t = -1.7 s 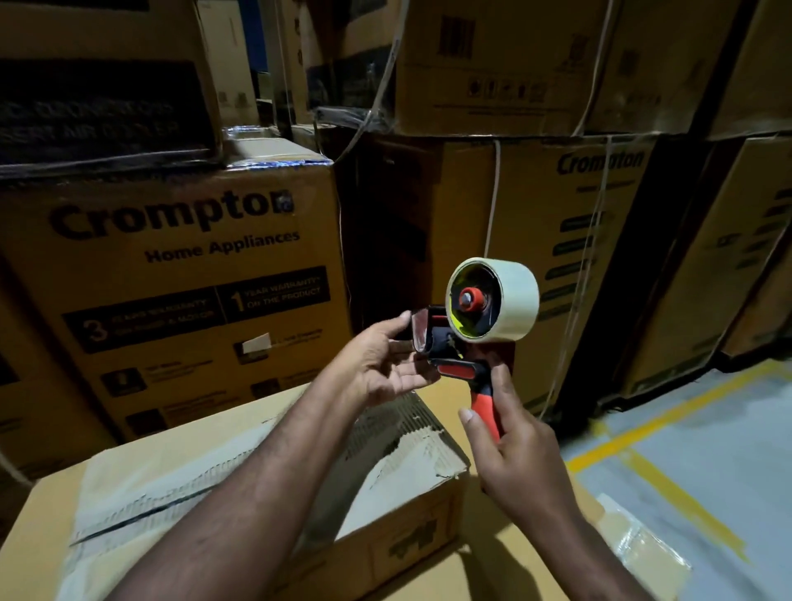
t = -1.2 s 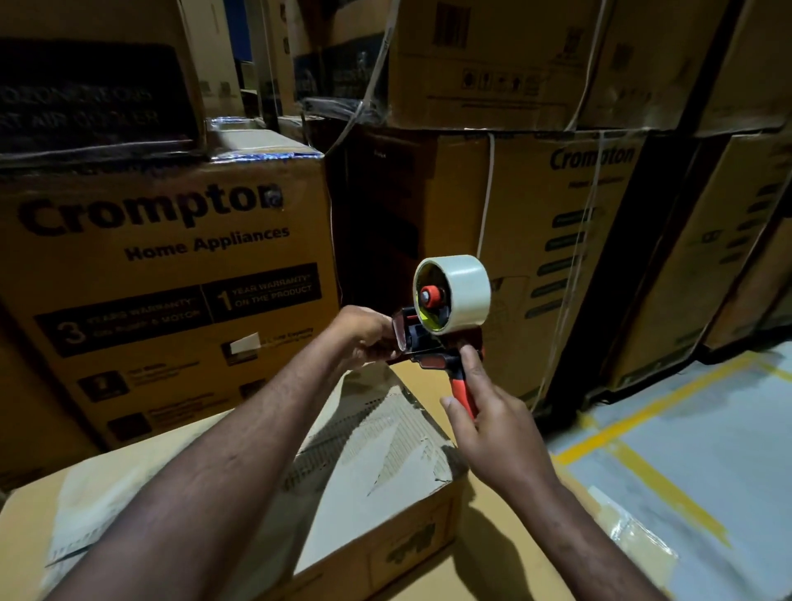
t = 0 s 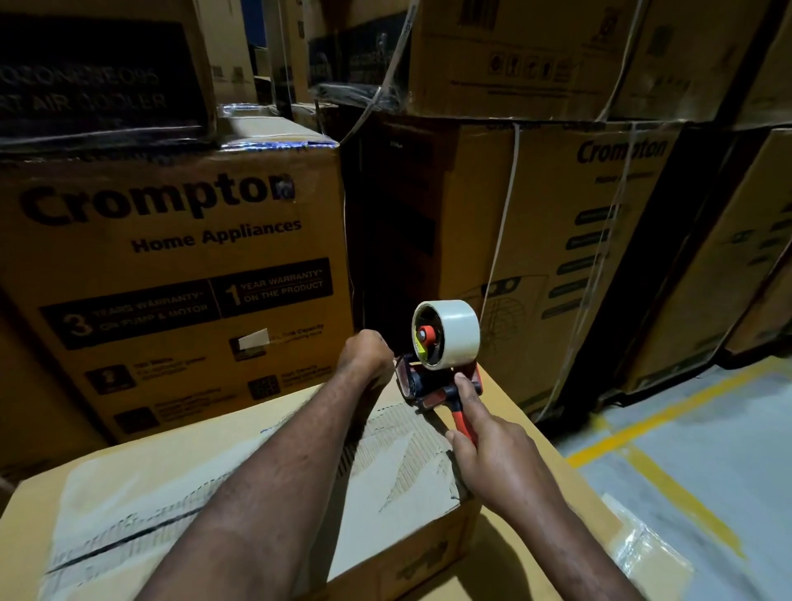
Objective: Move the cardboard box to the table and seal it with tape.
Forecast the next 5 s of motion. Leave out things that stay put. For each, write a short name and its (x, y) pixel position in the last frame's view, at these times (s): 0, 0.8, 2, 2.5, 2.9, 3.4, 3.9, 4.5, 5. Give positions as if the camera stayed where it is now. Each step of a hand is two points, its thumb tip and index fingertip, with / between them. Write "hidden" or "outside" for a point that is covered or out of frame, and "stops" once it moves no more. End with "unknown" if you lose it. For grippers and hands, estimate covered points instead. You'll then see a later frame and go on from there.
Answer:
red and black tape dispenser: (442, 369) (445, 367) (489, 415) (547, 464) (565, 476) (579, 529) (585, 587) (556, 568) (546, 562)
cardboard box with torn top surface: (272, 511) (277, 510) (263, 527) (273, 537) (283, 536) (275, 533) (271, 533) (267, 540) (261, 531)
left hand: (379, 355)/(386, 357) (404, 354)/(399, 372) (434, 387)/(426, 397) (457, 416)/(442, 434) (463, 424)/(453, 413) (494, 439)/(467, 465) (496, 451)/(476, 476) (498, 502)/(492, 468) (490, 499)/(471, 476)
right hand: (448, 423)/(466, 360) (458, 418)/(460, 358) (513, 474)/(521, 398) (566, 530)/(564, 443) (569, 539)/(573, 453) outside/(597, 511) outside/(607, 577) outside/(575, 554) outside/(560, 549)

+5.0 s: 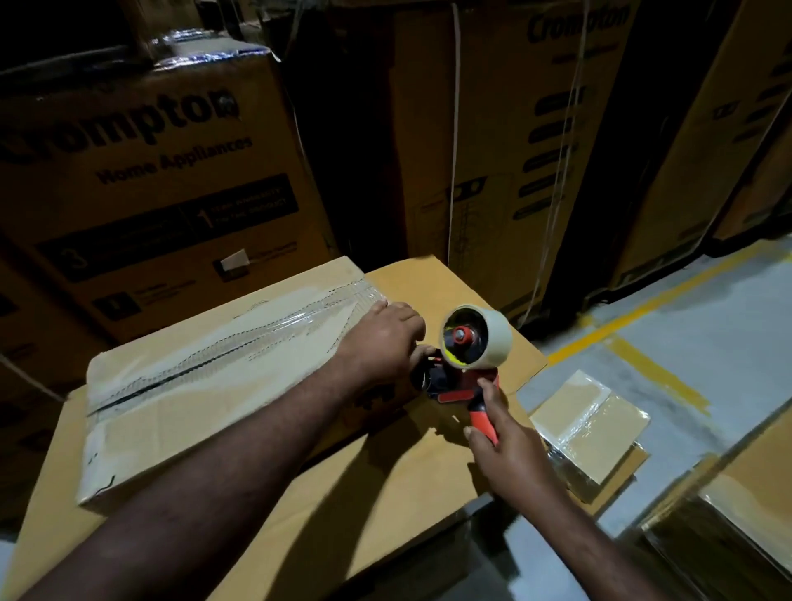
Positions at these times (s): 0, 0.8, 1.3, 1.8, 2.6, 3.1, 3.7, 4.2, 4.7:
red and black tape dispenser: (465, 373) (407, 328) (385, 328) (392, 343) stops
cardboard box with torn top surface: (247, 378) (168, 408) (171, 396) (205, 408) (202, 417) (207, 411) (209, 404) stops
left hand: (431, 345)/(419, 333) (347, 392)/(340, 374) (297, 446)/(292, 395) (224, 471)/(194, 433) (125, 518)/(115, 478) (121, 514)/(74, 498) (172, 410)/(167, 387) (133, 317)/(117, 308) (119, 298)/(120, 305)
right hand: (468, 423)/(482, 368) (395, 353)/(396, 340) (353, 333)/(369, 331) (282, 356)/(305, 335) (295, 428)/(243, 406) (286, 410)/(278, 357) (182, 433)/(174, 394) (179, 439)/(182, 405) (190, 443)/(203, 411)

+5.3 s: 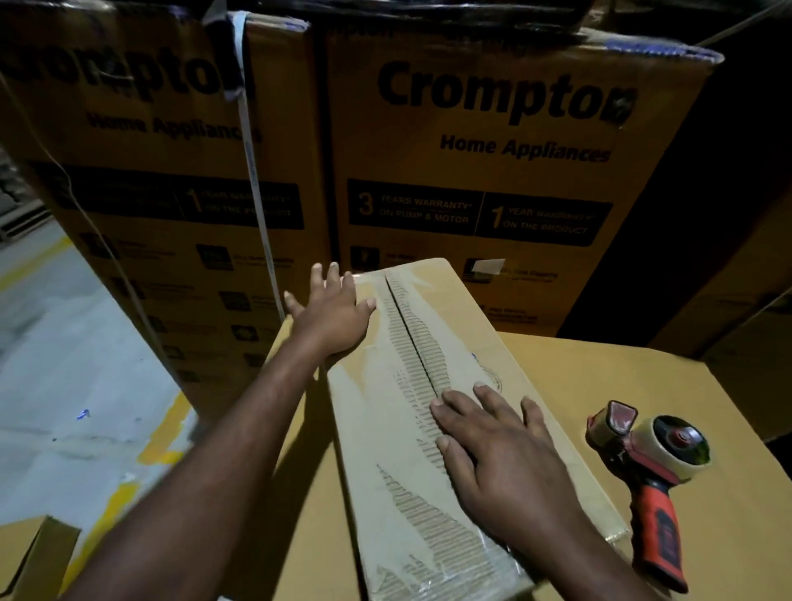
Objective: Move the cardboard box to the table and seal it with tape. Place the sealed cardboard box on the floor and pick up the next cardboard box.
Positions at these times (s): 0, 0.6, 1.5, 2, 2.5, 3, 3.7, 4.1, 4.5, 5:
cardboard box with torn top surface: (443, 427) (443, 427) (433, 428) (431, 428) outside outside outside outside outside outside
left hand: (371, 297)/(349, 271) (410, 554)/(381, 486) (380, 559)/(394, 526) (400, 588)/(367, 516) outside outside outside outside outside outside
right hand: (445, 430)/(432, 389) (450, 455)/(456, 445) (579, 551)/(575, 522) (610, 513)/(585, 472) outside unknown

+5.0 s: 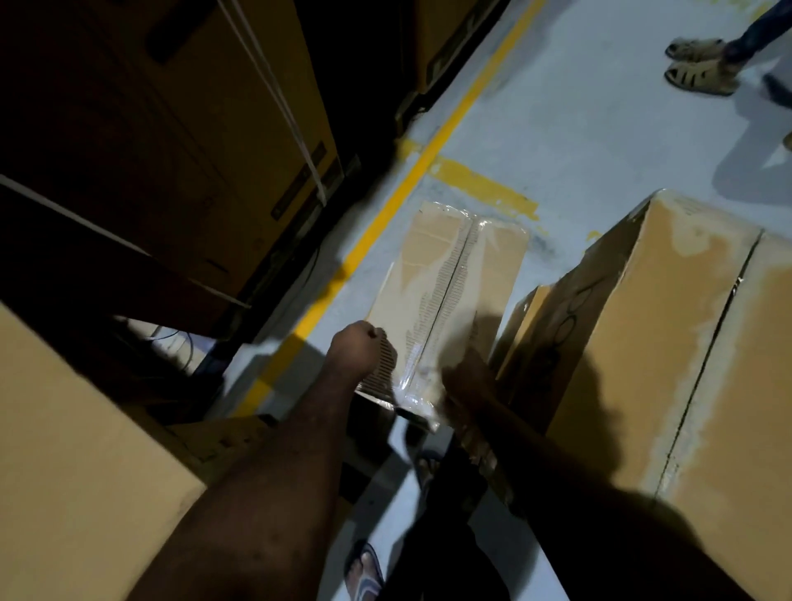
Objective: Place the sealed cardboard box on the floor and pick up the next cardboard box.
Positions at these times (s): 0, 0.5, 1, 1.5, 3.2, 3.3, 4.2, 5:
left hand: (377, 337)/(378, 341) (320, 370)/(325, 370) outside unknown
right hand: (450, 370)/(463, 358) (325, 373)/(334, 341) outside unknown

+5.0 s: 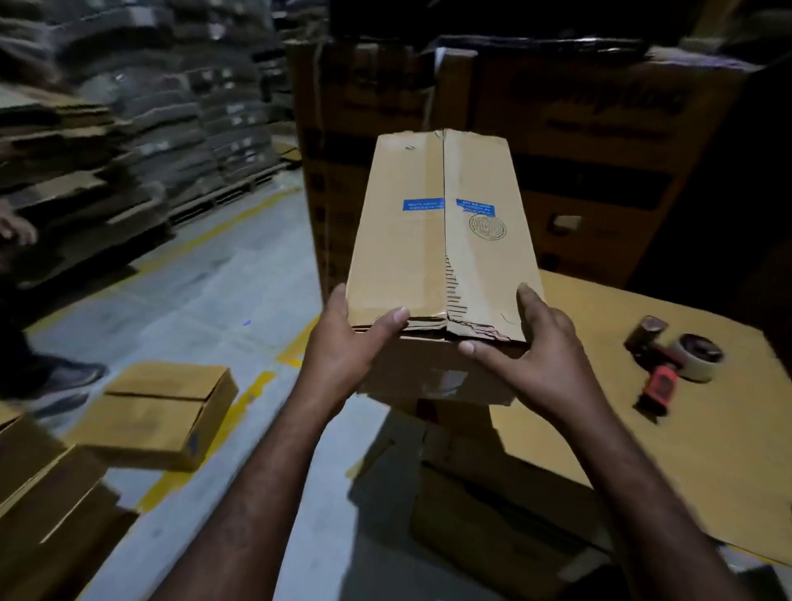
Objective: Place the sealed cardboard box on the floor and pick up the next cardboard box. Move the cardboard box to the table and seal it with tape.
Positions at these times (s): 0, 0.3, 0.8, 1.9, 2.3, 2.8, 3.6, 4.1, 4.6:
red and black tape dispenser: (666, 359) (666, 359) (666, 359) (690, 302) (597, 244) (602, 231) (615, 229) (586, 224) (578, 225)
cardboard box with blue label: (443, 258) (560, 280) (563, 306) (547, 317) stops
left hand: (405, 308)/(374, 290) (518, 309)/(490, 295) (585, 352)/(577, 289) (579, 265)/(577, 251) (555, 205)/(564, 217) (558, 169)/(575, 211) (575, 207)/(581, 211) (562, 213)/(563, 215) (557, 218)/(557, 220)
right hand: (466, 339)/(527, 279) (575, 342)/(629, 306) (591, 363)/(622, 327) (680, 287)/(674, 297) (575, 249)/(591, 245) (579, 255)/(618, 237) (589, 251)/(637, 224) (570, 246)/(617, 213) (561, 240)/(593, 216)

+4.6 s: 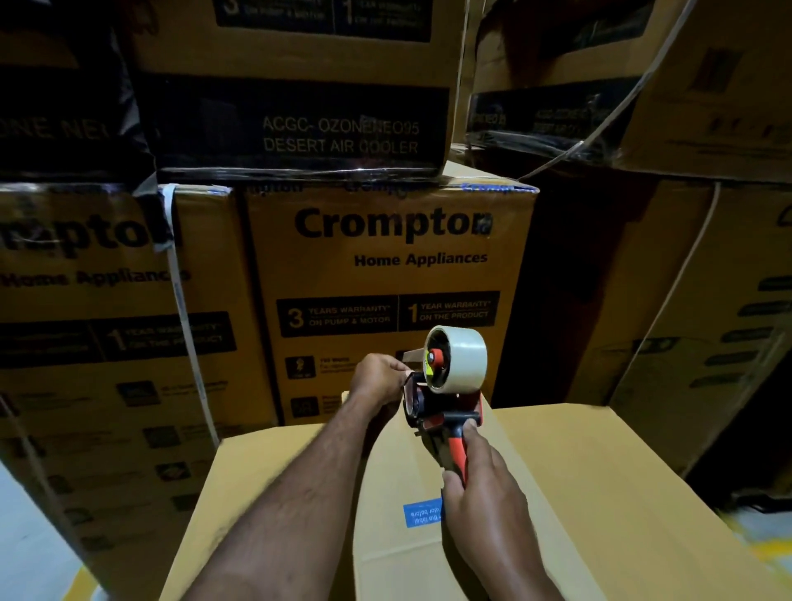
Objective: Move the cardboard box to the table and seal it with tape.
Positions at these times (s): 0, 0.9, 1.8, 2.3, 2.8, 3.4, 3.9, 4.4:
red and black tape dispenser: (445, 397) (435, 389) (456, 457) (451, 457) (480, 527) (480, 524) (474, 469) (540, 595)
cardboard box with blue label: (448, 527) (448, 527) (448, 527) (448, 527) (448, 527) (464, 561) (451, 531) (456, 549)
left hand: (409, 375)/(411, 379) (405, 381)/(408, 387) (436, 400)/(435, 374) (436, 424)/(436, 387) (432, 440)/(428, 408) outside outside/(457, 531) outside/(457, 481)
right hand: (446, 460)/(470, 406) (438, 448)/(459, 399) (459, 532)/(487, 462) (460, 525)/(481, 463) outside/(519, 531) outside/(517, 532) (484, 532)/(499, 471) outside/(567, 579)

